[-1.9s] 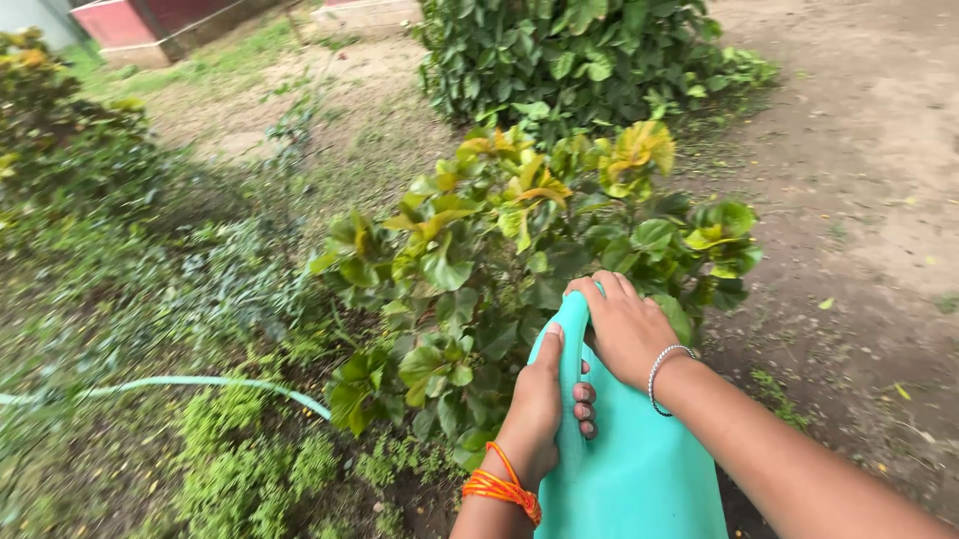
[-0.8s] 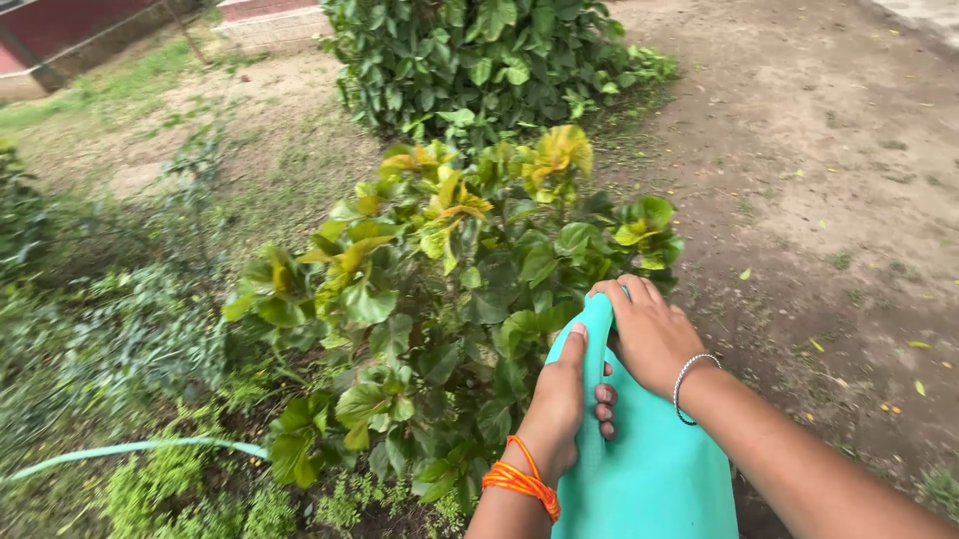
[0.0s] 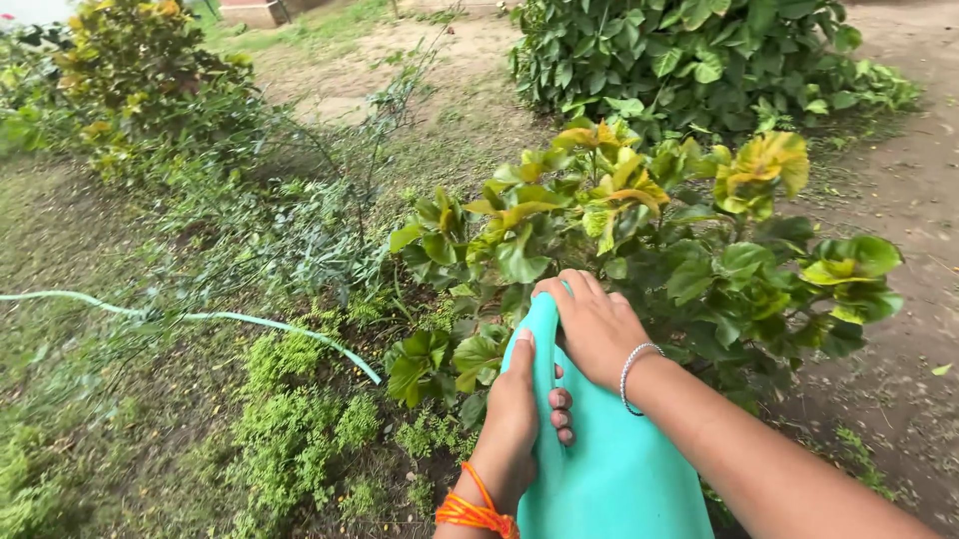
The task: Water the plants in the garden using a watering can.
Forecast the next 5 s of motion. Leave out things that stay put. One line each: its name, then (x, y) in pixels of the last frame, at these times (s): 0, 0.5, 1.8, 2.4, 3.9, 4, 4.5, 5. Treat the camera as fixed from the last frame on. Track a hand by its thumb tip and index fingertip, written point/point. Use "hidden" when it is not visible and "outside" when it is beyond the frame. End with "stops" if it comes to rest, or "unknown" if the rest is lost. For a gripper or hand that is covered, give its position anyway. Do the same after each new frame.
teal plastic watering can: (602, 437) (604, 451) (684, 431) (606, 422) (605, 454) (615, 457) (608, 458) (567, 469)
left hand: (522, 335)/(555, 374) (529, 346)/(560, 387) (641, 331)/(661, 383) (550, 323)/(576, 376) (542, 355)/(572, 402) (553, 355)/(584, 403) (544, 355)/(575, 404) (489, 378)/(526, 421)
right hand: (559, 325)/(542, 292) (562, 345)/(545, 309) (681, 334)/(671, 299) (591, 329)/(575, 295) (579, 353)/(562, 315) (589, 358)/(573, 315) (579, 357)/(565, 315) (527, 371)/(506, 332)

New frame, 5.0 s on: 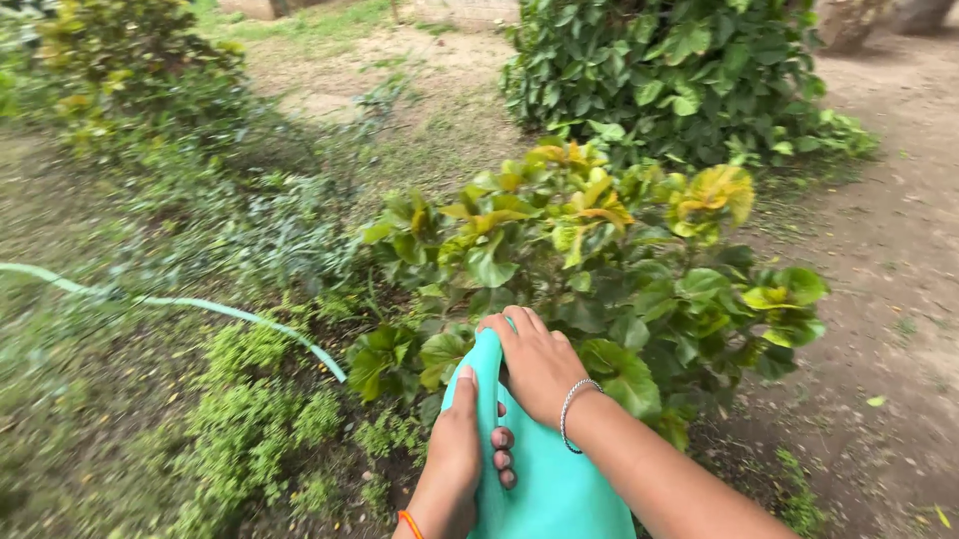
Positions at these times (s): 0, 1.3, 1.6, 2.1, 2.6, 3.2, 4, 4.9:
teal plastic watering can: (536, 464) (564, 507) (595, 491) (605, 463) (545, 460) (531, 475) (618, 483) (567, 490)
left hand: (467, 372)/(499, 416) (491, 396)/(523, 444) (531, 376)/(560, 426) (547, 346)/(575, 395) (474, 361)/(508, 403) (454, 379)/(490, 419) (555, 368)/(584, 416) (486, 389)/(524, 430)
right hand: (504, 369)/(486, 329) (528, 399)/(511, 357) (568, 381)/(551, 341) (583, 353)/(571, 314) (513, 363)/(494, 324) (489, 377)/(470, 337) (586, 373)/(575, 330) (524, 382)/(502, 343)

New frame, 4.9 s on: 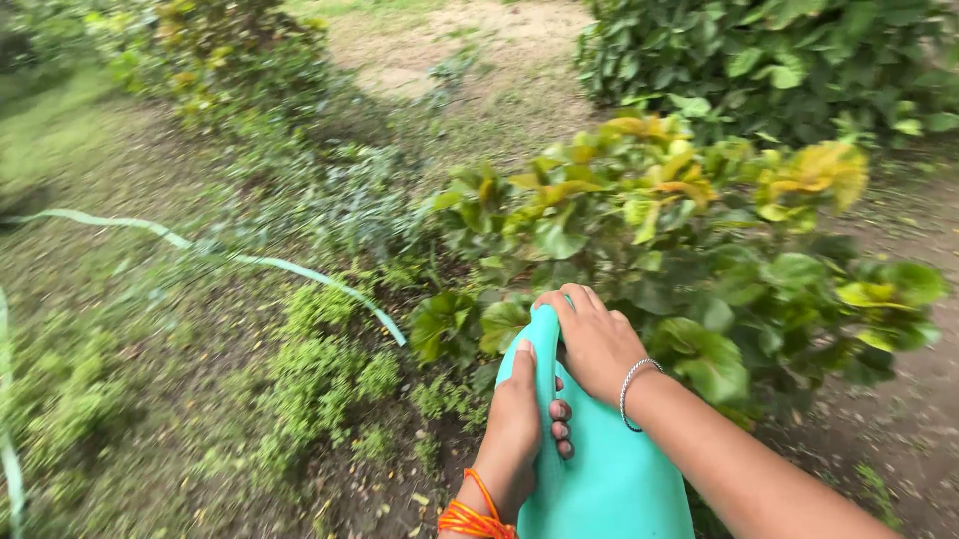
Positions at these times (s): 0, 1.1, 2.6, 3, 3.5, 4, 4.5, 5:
teal plastic watering can: (595, 446) (563, 458) (688, 467) (660, 476) (610, 458) (592, 453) (581, 457) (634, 455)
left hand: (524, 345)/(557, 387) (484, 359)/(520, 400) (647, 344)/(668, 397) (612, 361)/(635, 410) (545, 358)/(575, 400) (516, 361)/(552, 401) (500, 367)/(537, 406) (566, 347)/(597, 393)
right hand: (561, 344)/(543, 306) (520, 359)/(502, 317) (683, 365)/(676, 321) (646, 378)/(637, 339) (579, 361)/(568, 322) (556, 354)/(537, 309) (534, 357)/(518, 311) (605, 345)/(593, 304)

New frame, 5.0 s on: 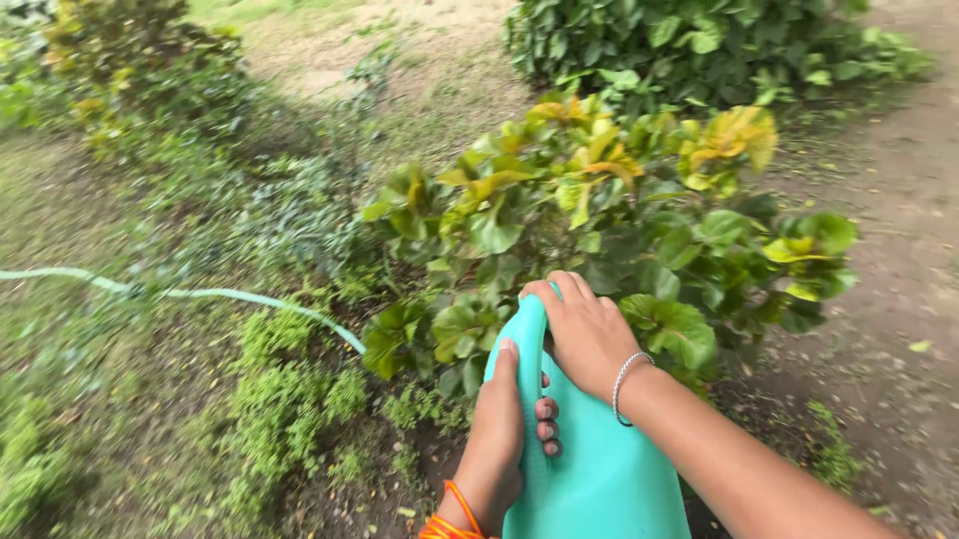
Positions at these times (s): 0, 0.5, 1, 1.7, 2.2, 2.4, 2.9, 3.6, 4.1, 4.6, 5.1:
teal plastic watering can: (586, 442) (647, 455) (666, 458) (573, 437) (537, 448) (543, 451) (560, 452) (594, 448) (569, 463) (542, 474) (584, 466)
left hand: (506, 343)/(542, 385) (586, 339)/(614, 388) (615, 334)/(640, 387) (495, 340)/(532, 379) (445, 370)/(489, 400) (454, 372)/(496, 404) (479, 369)/(521, 405) (513, 339)/(551, 382) (478, 371)/(518, 406) (439, 392)/(487, 421) (493, 365)/(532, 403)
right hand: (548, 334)/(530, 294) (626, 345)/(616, 303) (654, 345)/(648, 303) (536, 337)/(519, 298) (488, 357)/(461, 317) (496, 359)/(467, 319) (525, 359)/(495, 314) (551, 339)/(532, 296) (513, 361)/(491, 317) (481, 370)/(451, 329) (531, 356)/(512, 311)

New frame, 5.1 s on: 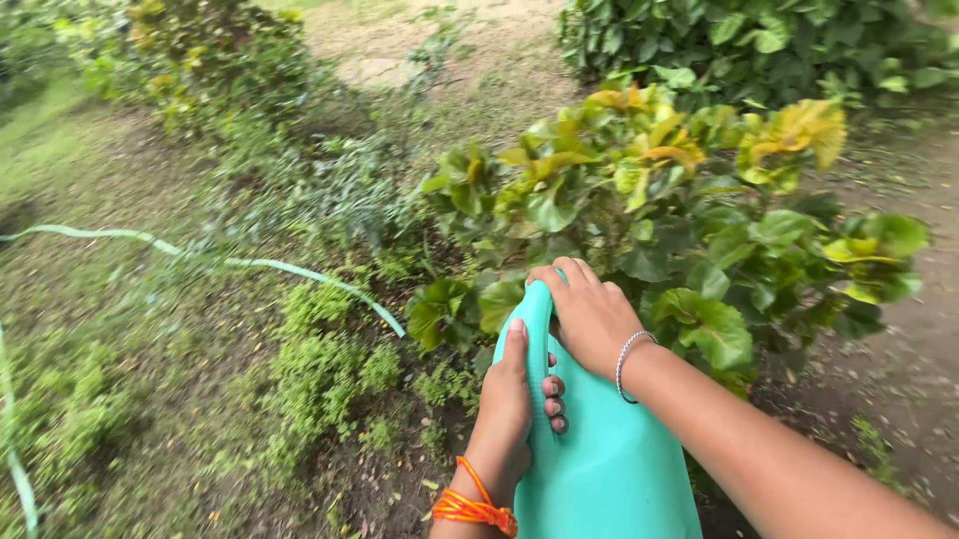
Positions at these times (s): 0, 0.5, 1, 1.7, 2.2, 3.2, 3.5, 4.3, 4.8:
teal plastic watering can: (593, 425) (643, 421) (674, 419) (612, 412) (551, 409) (670, 422) (705, 432) (631, 415) (554, 424)
left hand: (515, 324)/(549, 363) (585, 302)/(611, 351) (629, 293)/(652, 345) (552, 301)/(578, 345) (475, 316)/(509, 353) (620, 300)/(642, 349) (663, 301)/(681, 353) (570, 300)/(598, 346) (471, 331)/(508, 367)
right hand: (551, 323)/(536, 279) (623, 312)/(615, 270) (667, 308)/(665, 264) (585, 306)/(581, 266) (511, 314)/(497, 278) (653, 311)/(653, 271) (697, 316)/(702, 273) (603, 308)/(599, 269) (508, 330)/(491, 291)

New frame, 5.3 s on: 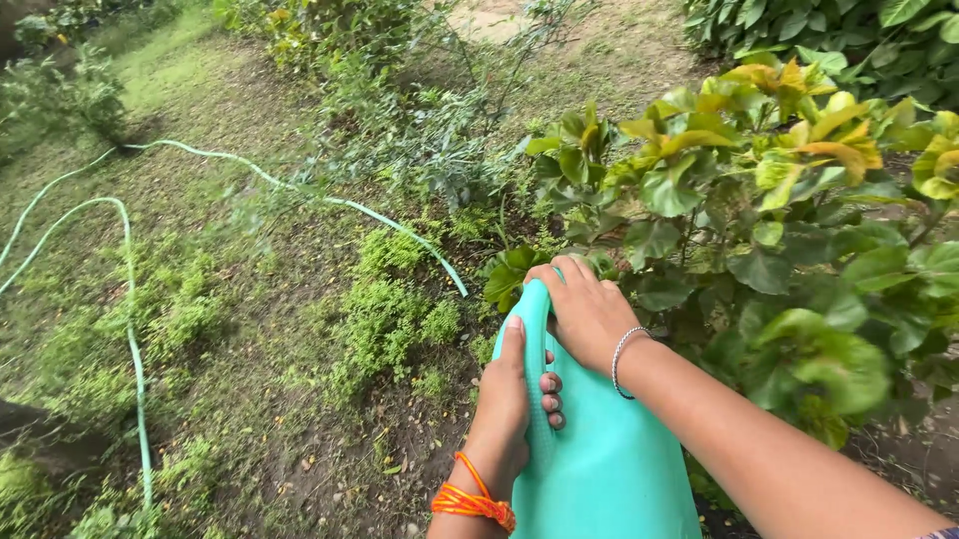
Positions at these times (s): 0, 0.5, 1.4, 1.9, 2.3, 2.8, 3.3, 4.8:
teal plastic watering can: (590, 422) (661, 420) (769, 442) (689, 421) (646, 423) (619, 435) (640, 437) (818, 492)
left hand: (512, 322)/(547, 359) (604, 298)/(629, 345) (743, 296)/(755, 356) (628, 294)/(656, 345) (568, 312)/(602, 356) (537, 330)/(572, 369) (564, 323)/(598, 367) (804, 334)/(812, 399)
right hand: (548, 320)/(534, 278) (638, 309)/(635, 263) (778, 316)/(791, 271) (670, 307)/(660, 261) (610, 314)/(591, 270) (573, 326)/(555, 280) (599, 326)/(589, 278) (831, 363)/(852, 315)

